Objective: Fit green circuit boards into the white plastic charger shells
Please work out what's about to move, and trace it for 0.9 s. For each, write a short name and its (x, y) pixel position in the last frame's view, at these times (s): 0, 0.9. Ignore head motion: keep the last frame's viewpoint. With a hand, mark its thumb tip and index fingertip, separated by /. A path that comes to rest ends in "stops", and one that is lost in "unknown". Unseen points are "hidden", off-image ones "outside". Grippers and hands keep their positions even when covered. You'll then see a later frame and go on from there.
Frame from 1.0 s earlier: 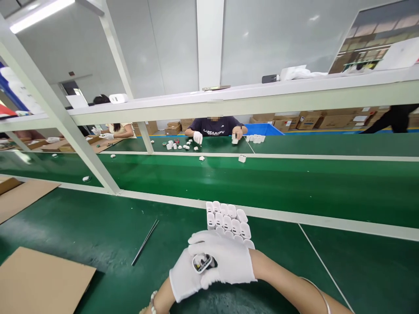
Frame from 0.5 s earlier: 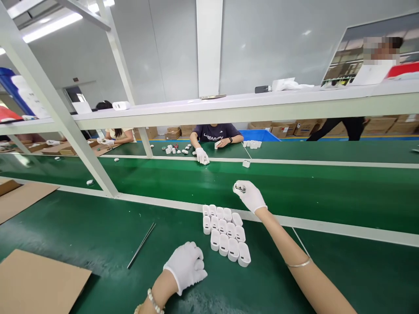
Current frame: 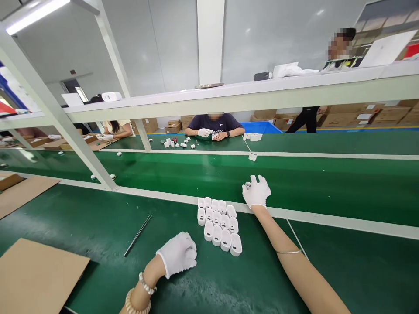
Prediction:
white charger shell with circuit board: (248, 185) (273, 191)

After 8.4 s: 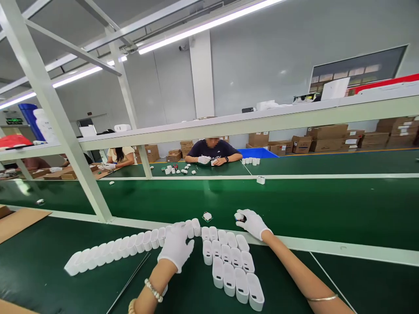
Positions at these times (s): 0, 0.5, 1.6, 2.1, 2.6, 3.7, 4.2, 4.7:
white plastic charger shell: hidden (199, 219) (165, 247) (175, 264) (174, 273) (177, 276) (160, 285) (169, 302)
green circuit board with white pad: (240, 216) (239, 209) (188, 311) (188, 311) (188, 311) (188, 311) hidden hidden
green circuit board with white pad: (207, 216) (207, 216) hidden (239, 212) (197, 281) (192, 280) outside outside
left hand: (190, 231)/(188, 223) (195, 218)/(197, 215) (176, 253)/(171, 236) (183, 270)/(184, 246) (188, 284)/(187, 255) (185, 291)/(184, 255) unknown
right hand: (235, 208)/(234, 206) (233, 210)/(233, 202) (216, 237)/(212, 224) (234, 203)/(234, 201) (196, 297)/(193, 290) (193, 309)/(200, 293) outside outside/(171, 273)

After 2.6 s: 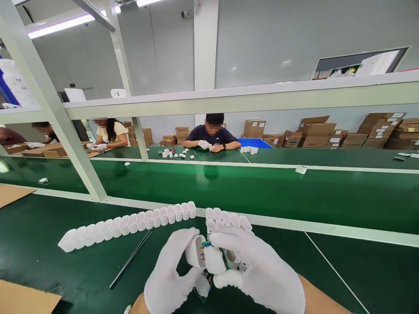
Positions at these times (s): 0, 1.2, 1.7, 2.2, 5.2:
white plastic charger shell: (195, 251) (195, 254) (198, 267) (200, 283) (260, 207)
green circuit board with white pad: (213, 258) (206, 257) (202, 293) (205, 289) hidden
right hand: (209, 272)/(207, 266) (206, 282)/(213, 268) outside/(184, 298) (199, 306)/(181, 250) (212, 303)/(205, 303)

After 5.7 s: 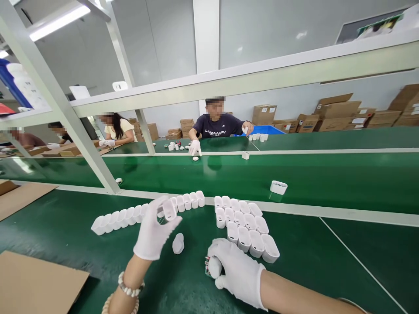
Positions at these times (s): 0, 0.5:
white plastic charger shell: (169, 209) (205, 251)
green circuit board with white pad: (213, 256) (221, 239)
left hand: (175, 213)/(167, 201) (201, 249)/(208, 239)

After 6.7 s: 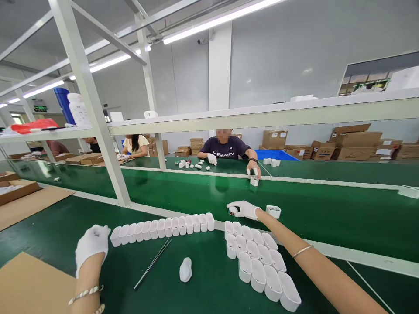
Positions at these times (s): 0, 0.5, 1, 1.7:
white plastic charger shell: hidden (205, 249) (209, 269) (209, 276)
green circuit board with white pad: (233, 210) (228, 229) (225, 262) (222, 272)
left hand: (112, 220)/(108, 227) (210, 257)/(205, 237) (201, 253)/(212, 261) (198, 255)/(211, 265)
right hand: (229, 196)/(229, 194) (232, 237)/(219, 222) (228, 276)/(221, 247) (224, 287)/(233, 289)

